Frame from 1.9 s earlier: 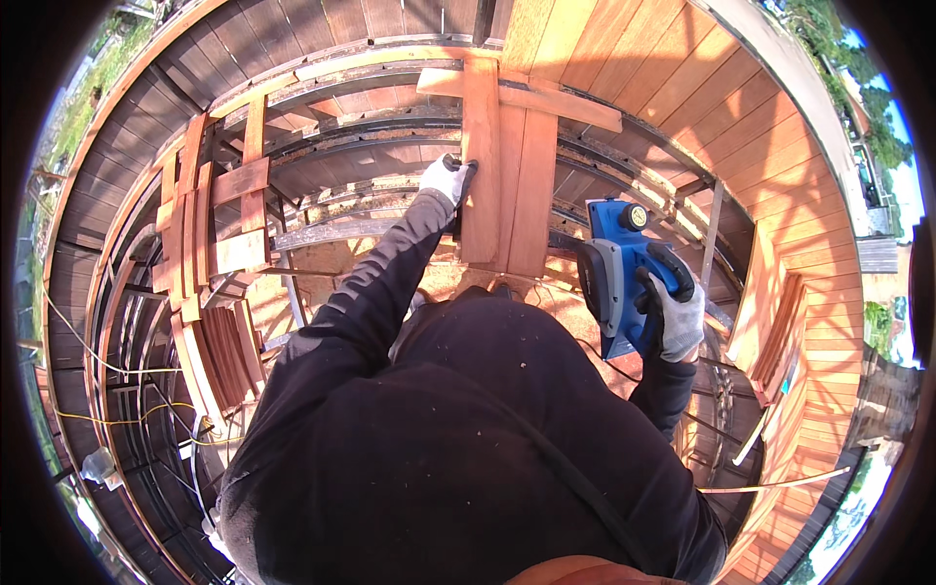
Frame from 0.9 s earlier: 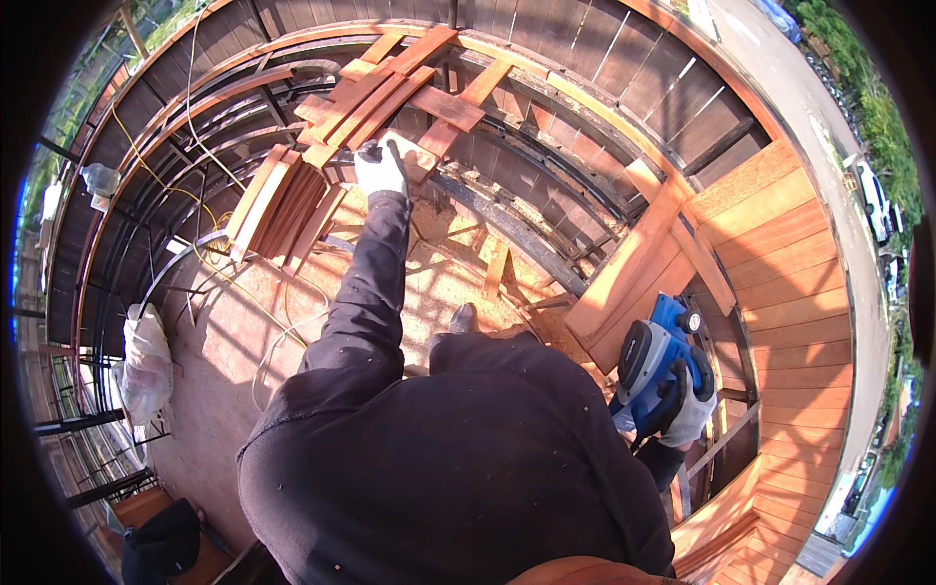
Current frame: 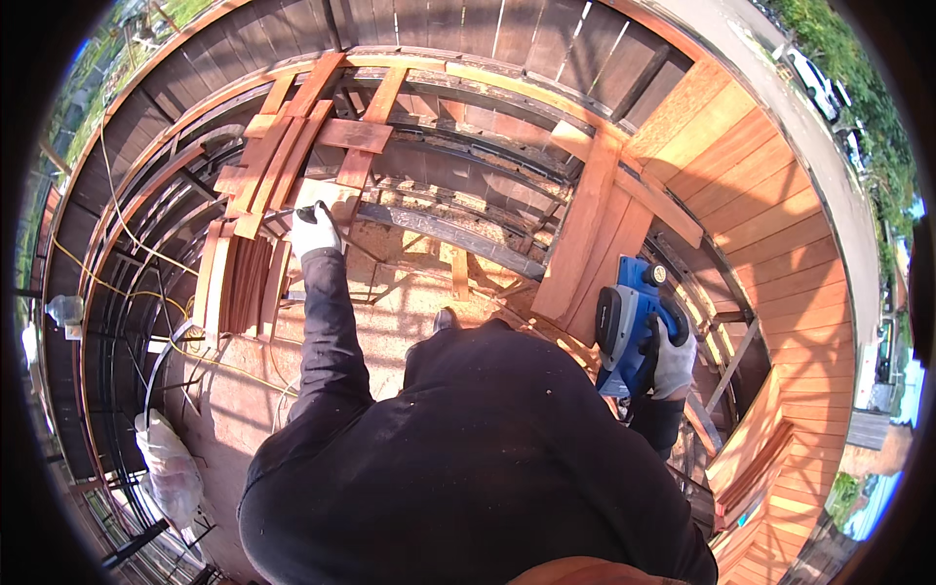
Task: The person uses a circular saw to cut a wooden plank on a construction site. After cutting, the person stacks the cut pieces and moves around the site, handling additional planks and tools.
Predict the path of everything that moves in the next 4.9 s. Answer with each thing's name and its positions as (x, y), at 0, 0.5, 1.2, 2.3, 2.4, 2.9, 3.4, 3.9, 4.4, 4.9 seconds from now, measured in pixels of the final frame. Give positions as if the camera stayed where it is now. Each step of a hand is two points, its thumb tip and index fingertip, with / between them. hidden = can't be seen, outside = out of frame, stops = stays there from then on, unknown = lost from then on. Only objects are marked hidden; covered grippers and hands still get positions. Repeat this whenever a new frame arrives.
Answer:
blue electric planer: (632, 328) (627, 322) (632, 325) (597, 278) stops
long reddish wooden plank: (581, 227) (583, 215) (385, 168) (250, 195) (260, 181) (234, 239) (232, 288) (174, 304) (145, 290) (149, 266)
left hand: (326, 201)/(325, 208) (597, 247)/(572, 188) (417, 213)/(370, 165) (273, 206)/(268, 199) (279, 191)/(283, 188) (264, 227)/(286, 226) (281, 276)/(294, 271) (261, 308)/(277, 305) (238, 322)/(257, 319) (250, 299)/(264, 301)
right hand: (656, 320)/(664, 304) (651, 314)/(673, 294) (648, 317)/(670, 294) (634, 239)/(677, 224) (575, 232)/(611, 208) (267, 331)/(290, 291) (267, 366)/(294, 329) (247, 387)/(251, 359) (231, 391)/(243, 373) (237, 384)/(242, 362)

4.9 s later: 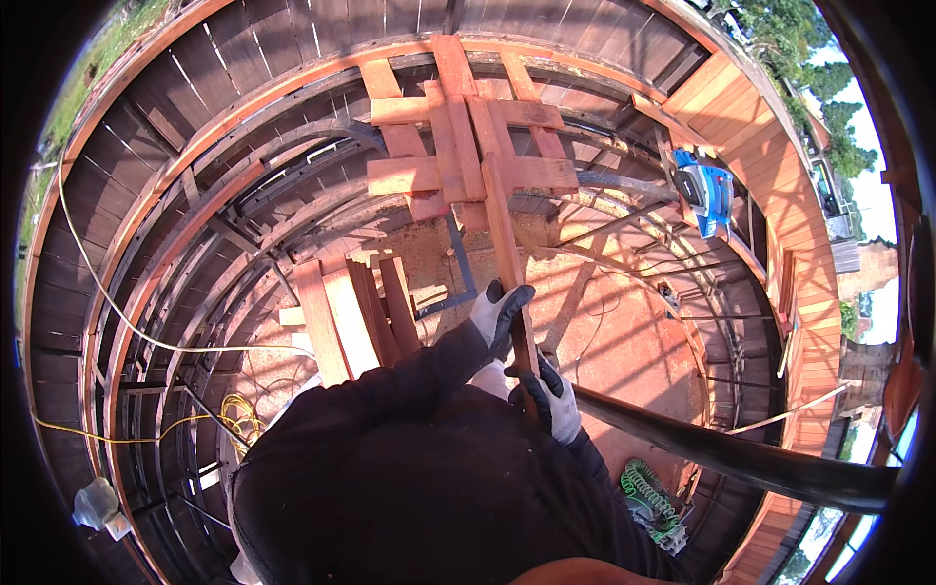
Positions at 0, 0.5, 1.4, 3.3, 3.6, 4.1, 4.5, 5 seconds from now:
long reddish wooden plank: (509, 271) (511, 280) (506, 270) (545, 250) stops
left hand: (527, 288)/(522, 289) (532, 322)/(534, 321) (372, 360)/(341, 330) (678, 390)/(670, 390) (681, 375)/(673, 376) (725, 273)/(723, 266) (716, 223)/(710, 216) (717, 231)/(710, 225)
right hand: (520, 400)/(518, 371) (540, 384)/(561, 356) (538, 431)/(538, 431) (673, 467)/(667, 468) (717, 382)/(713, 380) (778, 244)/(786, 234) (770, 201)/(780, 196) (759, 186)/(770, 175)

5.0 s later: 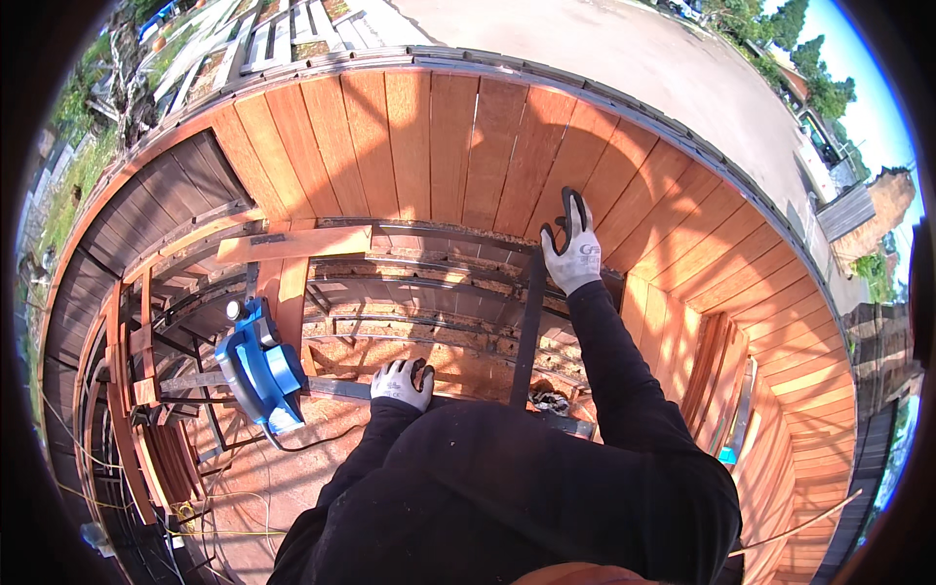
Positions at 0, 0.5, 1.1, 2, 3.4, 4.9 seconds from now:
green pencil: (711, 450) (711, 450) (711, 450) (711, 450) (711, 450) (732, 459)
left hand: (429, 374)/(418, 364) (432, 378)/(421, 367) (435, 373)/(423, 364) (438, 371)/(425, 367) (416, 334)/(417, 325) (658, 482)/(686, 444)
right hand: (548, 232)/(572, 193) (486, 220)/(492, 176) (404, 191)/(397, 146) (294, 188)/(286, 144) (674, 433)/(698, 417) (720, 471)/(737, 463)

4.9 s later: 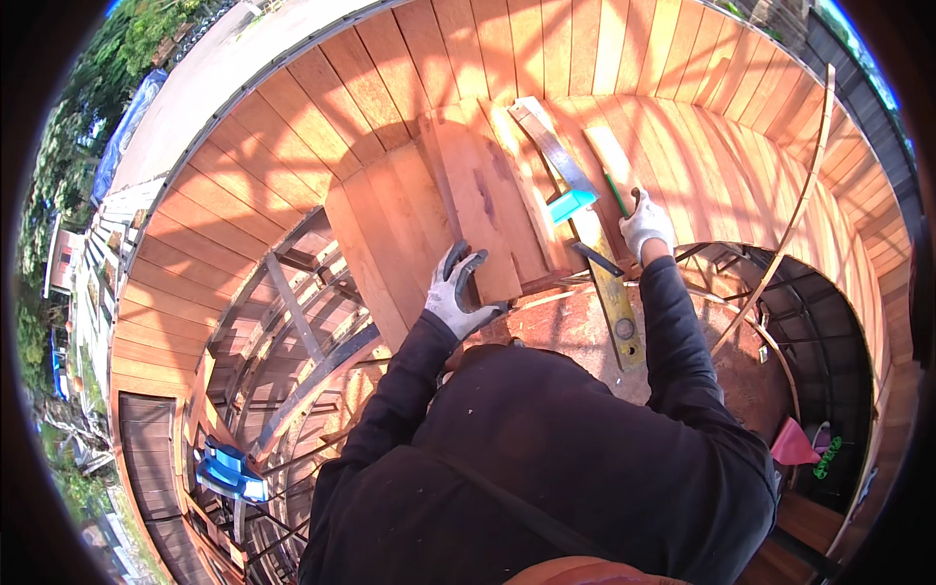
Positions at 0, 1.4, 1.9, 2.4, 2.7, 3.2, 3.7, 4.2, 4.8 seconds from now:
short reddish wooden plank: (471, 205) (464, 209) (455, 198) (453, 203) (416, 243) (393, 252) (393, 252) hidden hidden
short reddish wooden plank: hidden hidden hidden hidden (456, 208) (456, 208) (415, 247) (376, 262) (376, 262)
left hand: (501, 308)/(481, 251) (432, 314)/(411, 297) (454, 241)/(457, 249) (451, 259)/(455, 266) (413, 307)/(419, 308) (453, 285)/(452, 293) (421, 323)/(424, 324) (458, 316)/(432, 285) (460, 271)/(452, 271)
right hand: (624, 218)/(638, 192) (484, 304)/(475, 260) (464, 305)/(456, 274) (481, 288)/(474, 264) (488, 306)/(480, 265) (492, 303)/(485, 268) (505, 300)/(503, 256) (512, 298)/(510, 243) (497, 295)/(506, 238)

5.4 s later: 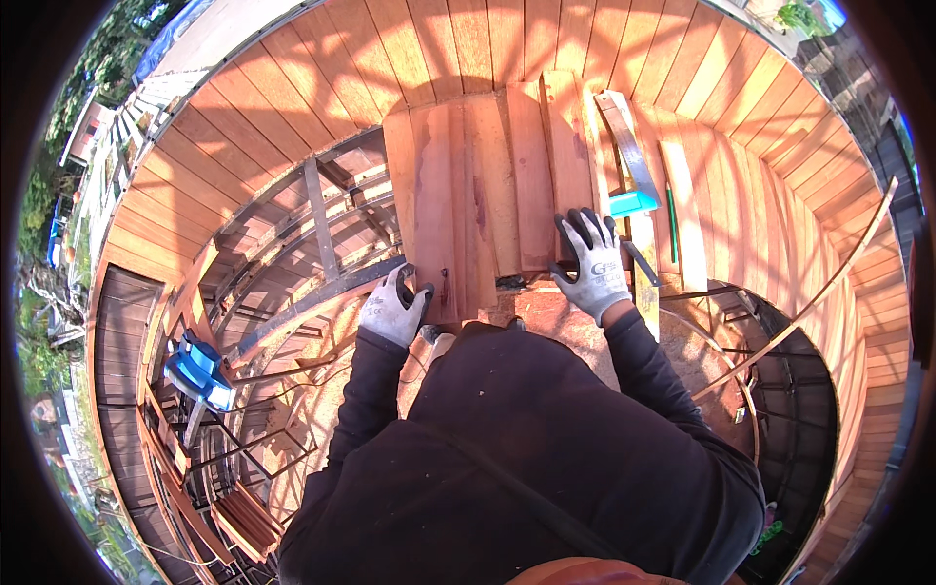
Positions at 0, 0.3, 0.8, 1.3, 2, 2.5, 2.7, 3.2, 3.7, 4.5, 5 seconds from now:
short tan wooden plank: (597, 161) (595, 167) (609, 166) (445, 218) (418, 224) hidden hidden hidden hidden hidden hidden
short orange-brown wooden plank: (570, 164) (570, 164) (570, 164) (570, 164) (570, 153) (417, 251) (424, 244) (417, 236) hidden hidden hidden
short plank with dark red streaks: hidden hidden hidden hidden hidden (573, 169) (573, 169) (562, 159) (420, 237) (414, 229) hidden
short tan plank with dark patch: hidden hidden hidden hidden hidden hidden hidden hidden (573, 177) (527, 165) (418, 246)
left hand: (425, 289)/(408, 269) (434, 269)/(402, 243) (435, 274)/(414, 250) (416, 247)/(409, 227) (429, 261)/(427, 238) (421, 244)/(401, 217) (445, 251)/(411, 217) (439, 269)/(410, 217) (421, 233)/(407, 217) (411, 233)/(406, 216) (424, 237)/(409, 222)
right hand: (554, 269)/(561, 218) (581, 247)/(610, 210) (618, 227)/(631, 210) (481, 296)/(479, 284) (564, 235)/(584, 193) (467, 297)/(454, 264) (520, 252)/(537, 210) (552, 246)/(575, 200) (451, 299)/(447, 253) (551, 251)/(546, 198) (486, 269)/(492, 222)

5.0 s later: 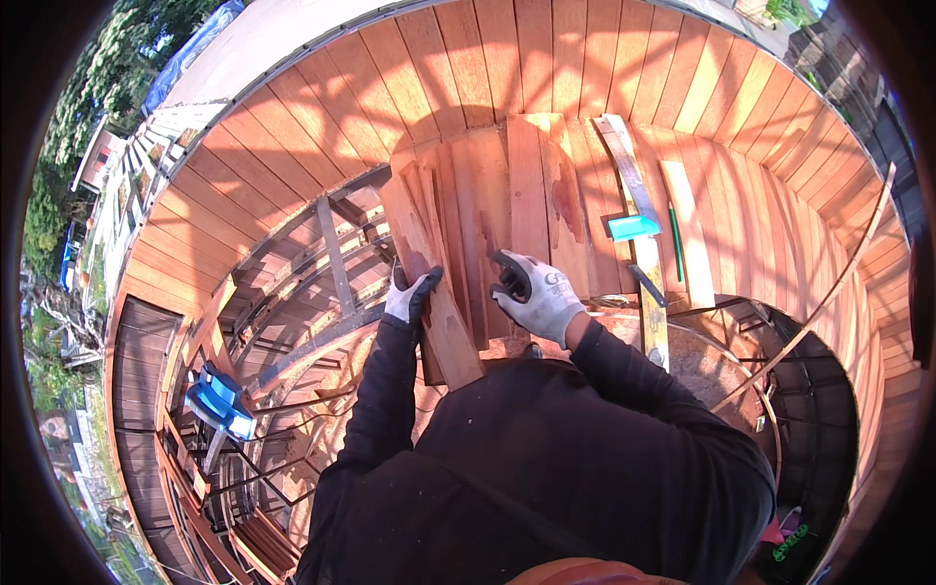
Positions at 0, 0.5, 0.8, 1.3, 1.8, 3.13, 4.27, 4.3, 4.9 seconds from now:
short tan plank with dark patch: (431, 281) (431, 282) (431, 281) (432, 281) (430, 282) (420, 277) (415, 285) (413, 286) (411, 296)
short reddish wooden plank: (528, 197) (528, 197) (533, 199) (541, 192) (460, 229) (442, 252) (467, 249) (456, 259) (436, 264)
left hand: (436, 272)/(422, 257) (435, 273)/(419, 251) (435, 271)/(419, 251) (437, 270)/(420, 250) (407, 260)/(418, 252) (405, 264)/(412, 250) (404, 268)/(410, 259) (402, 267)/(410, 259) (407, 256)/(411, 249)
right hand: (496, 302)/(500, 256) (525, 309)/(509, 273) (534, 307)/(518, 274) (555, 282)/(551, 264) (526, 310)/(508, 301) (490, 301)/(473, 240) (517, 299)/(508, 244) (507, 303)/(497, 251) (490, 258)/(498, 241)

